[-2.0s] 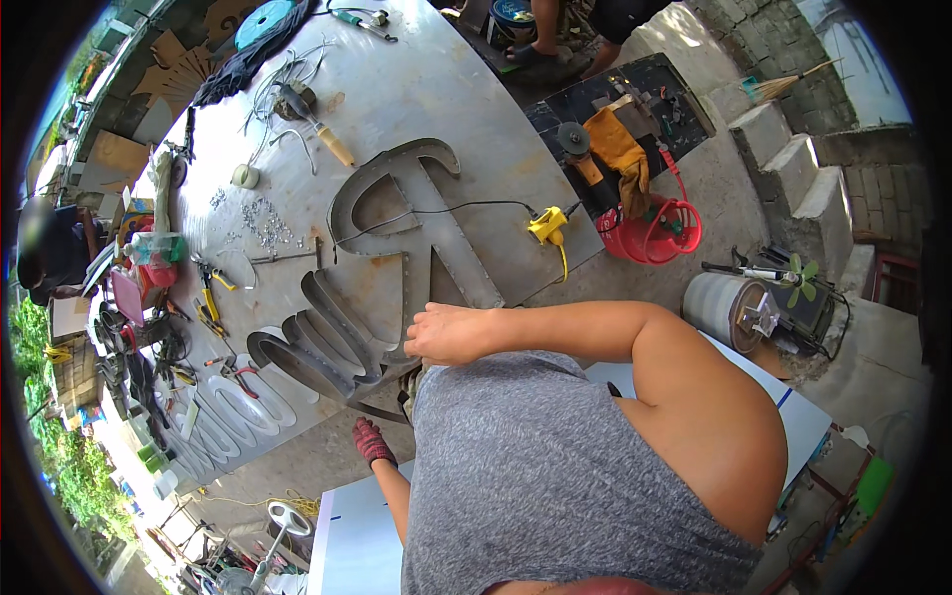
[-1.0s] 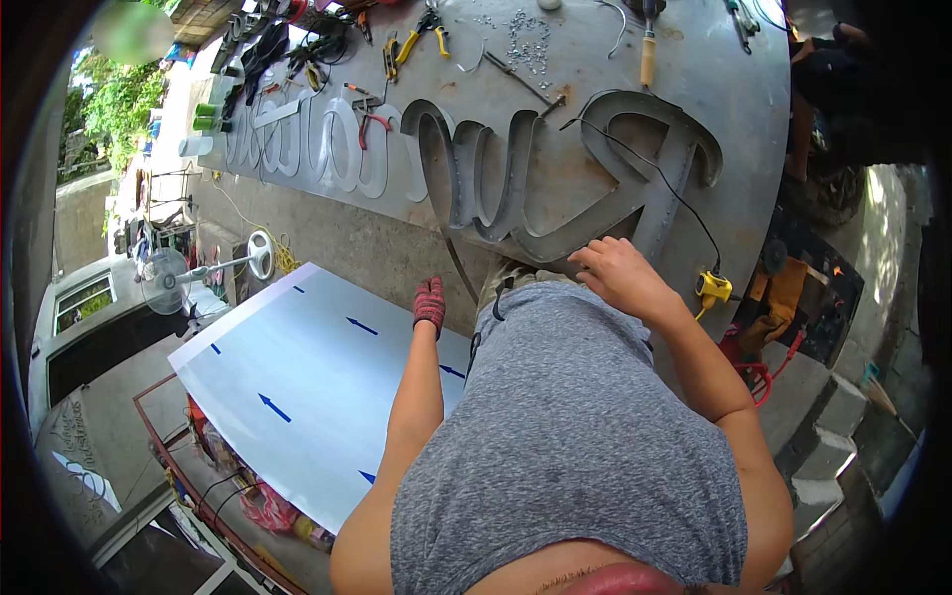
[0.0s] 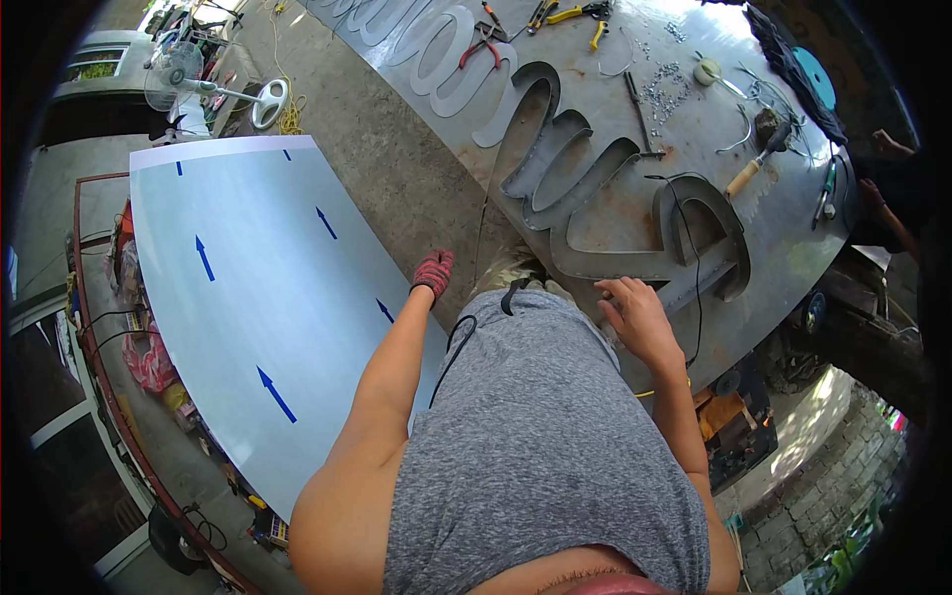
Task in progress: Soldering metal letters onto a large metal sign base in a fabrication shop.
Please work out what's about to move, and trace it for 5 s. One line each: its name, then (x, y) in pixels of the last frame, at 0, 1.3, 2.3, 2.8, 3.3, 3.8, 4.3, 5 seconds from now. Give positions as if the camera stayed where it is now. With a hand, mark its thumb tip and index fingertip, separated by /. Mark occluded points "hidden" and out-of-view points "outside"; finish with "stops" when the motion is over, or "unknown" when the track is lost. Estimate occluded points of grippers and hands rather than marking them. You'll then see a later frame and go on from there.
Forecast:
left hand: (450, 251)/(446, 254) (453, 243)/(453, 224) (471, 255)/(467, 242) unknown
right hand: (604, 306)/(602, 287) (615, 303)/(612, 285) (612, 309)/(610, 290) (653, 318)/(657, 304) (712, 457)/(737, 457) (720, 431)/(737, 442) (700, 423)/(716, 429) (732, 344)/(749, 331)

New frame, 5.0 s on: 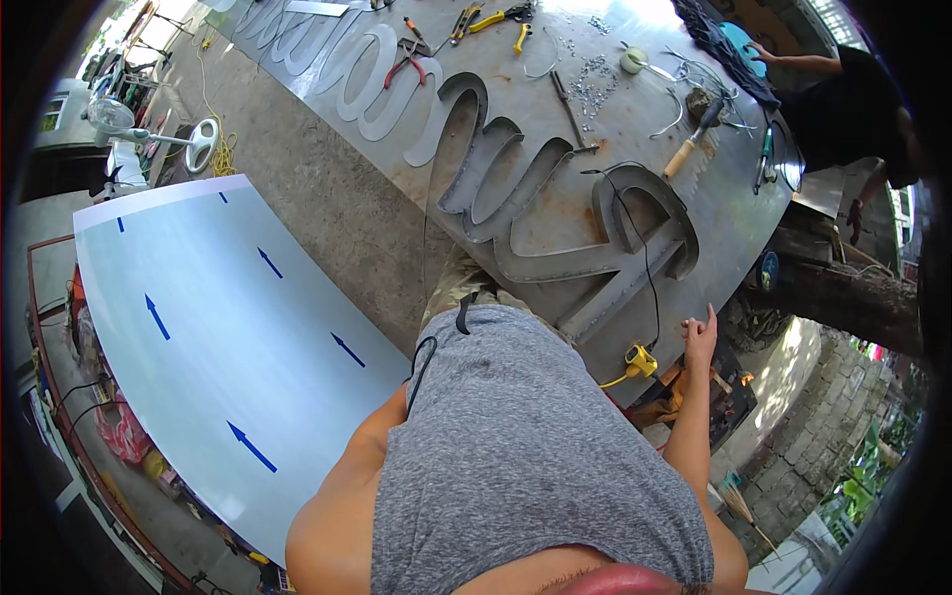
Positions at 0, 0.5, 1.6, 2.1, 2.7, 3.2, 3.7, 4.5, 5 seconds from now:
right hand: (692, 320)/(707, 304) (678, 295)/(689, 277) (648, 299)/(651, 281) (639, 289)/(639, 273) (632, 284)/(630, 268) (637, 286)/(635, 274) (635, 284)/(633, 271) (626, 278)/(623, 267) (624, 281)/(619, 270)

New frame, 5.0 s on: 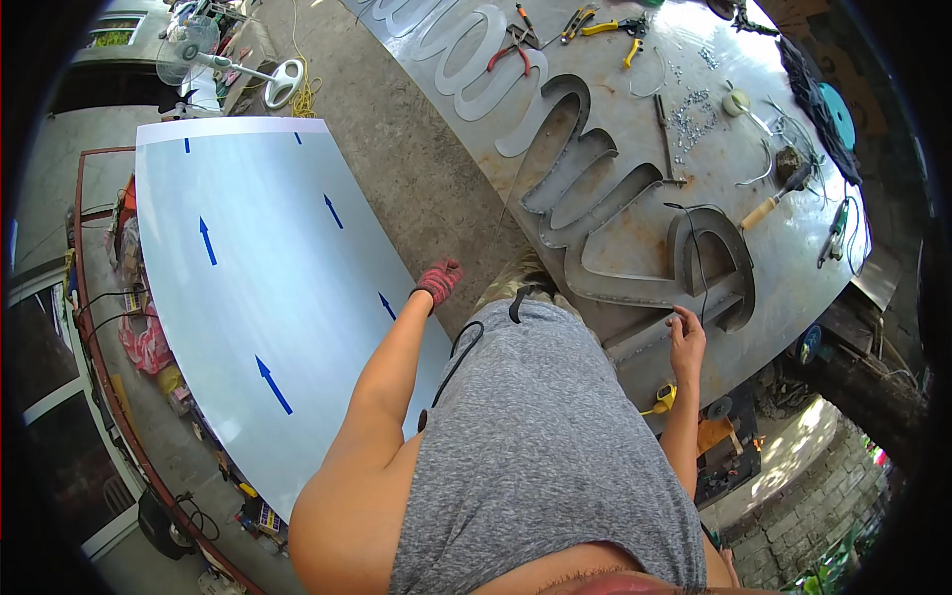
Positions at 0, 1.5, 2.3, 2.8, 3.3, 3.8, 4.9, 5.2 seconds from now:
left hand: (462, 273)/(456, 267) (461, 273)/(458, 268) (458, 218)/(454, 218) (477, 178)/(470, 173) (457, 201)/(452, 202) (455, 209)/(449, 210) (488, 197)/(480, 188) (540, 146)/(529, 129)
right hand: (677, 320)/(676, 308) (676, 315)/(676, 306) (668, 343)/(668, 333) (667, 352)/(668, 344) (667, 339)/(668, 330) (666, 336)/(667, 327) (672, 318)/(671, 307) (681, 277)/(678, 266)

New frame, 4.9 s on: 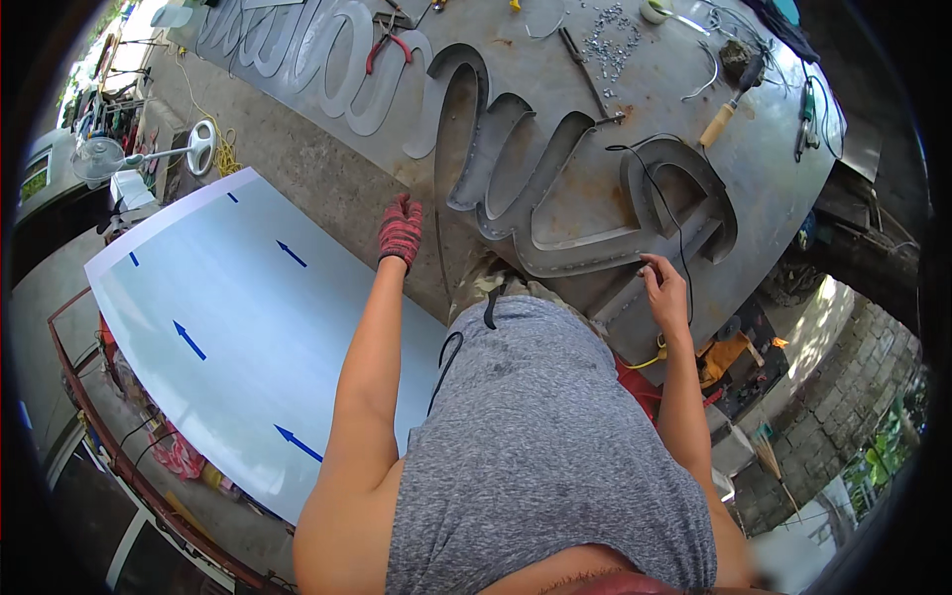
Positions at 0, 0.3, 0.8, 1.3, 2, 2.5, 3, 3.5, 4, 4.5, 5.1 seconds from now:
left hand: (417, 202)/(407, 194) (450, 131)/(432, 116) (460, 126)/(451, 118) (461, 123)/(451, 114) (454, 104)/(442, 102) (456, 113)/(446, 111) (456, 110)/(445, 107) (450, 106)/(449, 104) (452, 104)/(451, 100) (454, 112)/(448, 107) (449, 113)/(442, 110)
right hand: (648, 268)/(645, 256) (645, 228)/(638, 216) (595, 160)/(585, 151) (579, 148)/(569, 138) (581, 156)/(569, 144) (579, 147)/(568, 134) (462, 80)/(454, 69) (465, 74)/(464, 72) (464, 74)/(465, 72) (470, 45)/(463, 41) (523, 122)/(512, 113)

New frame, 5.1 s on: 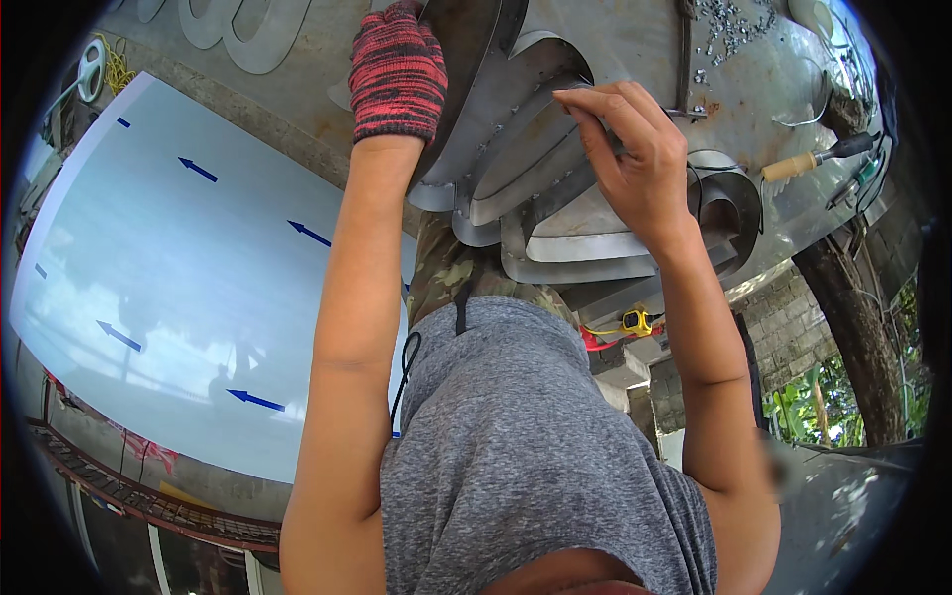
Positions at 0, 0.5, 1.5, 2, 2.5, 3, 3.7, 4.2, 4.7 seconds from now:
right hand: (582, 113)/(571, 95) (601, 113)/(590, 95) (607, 128)/(595, 108) (592, 124)/(578, 104) (587, 124)/(574, 104) (757, 70)/(756, 60) (686, 65)/(686, 51) (715, 37)/(715, 23) (810, 77)/(805, 77)

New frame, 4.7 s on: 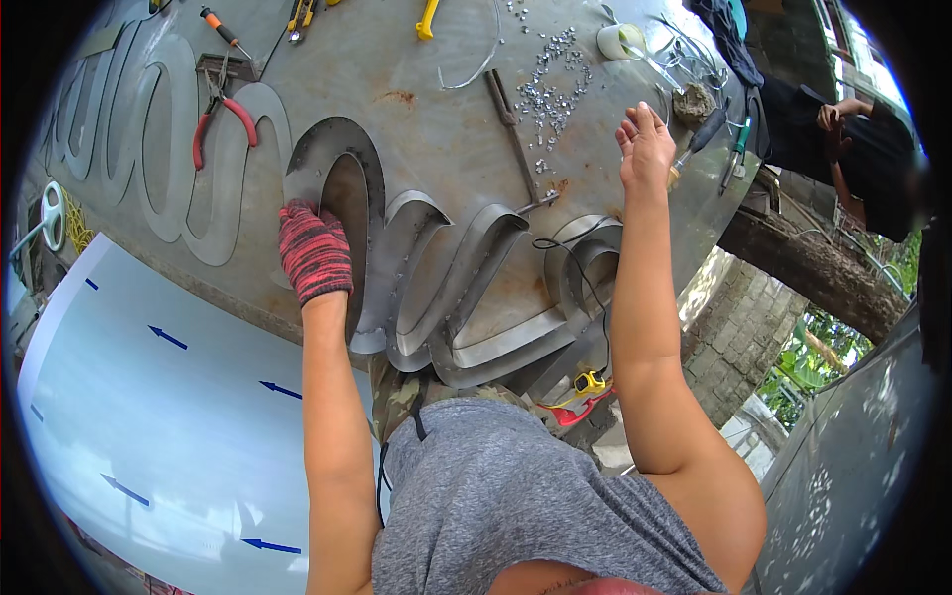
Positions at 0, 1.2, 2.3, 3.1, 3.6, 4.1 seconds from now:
thin metal-handled flux brush: (654, 67) outside (297, 149) (295, 146) (301, 155) (293, 148)
right hand: (639, 102)/(638, 104) outside (283, 158)/(289, 143) (279, 160)/(283, 153) (288, 167)/(295, 151) (275, 164)/(282, 148)

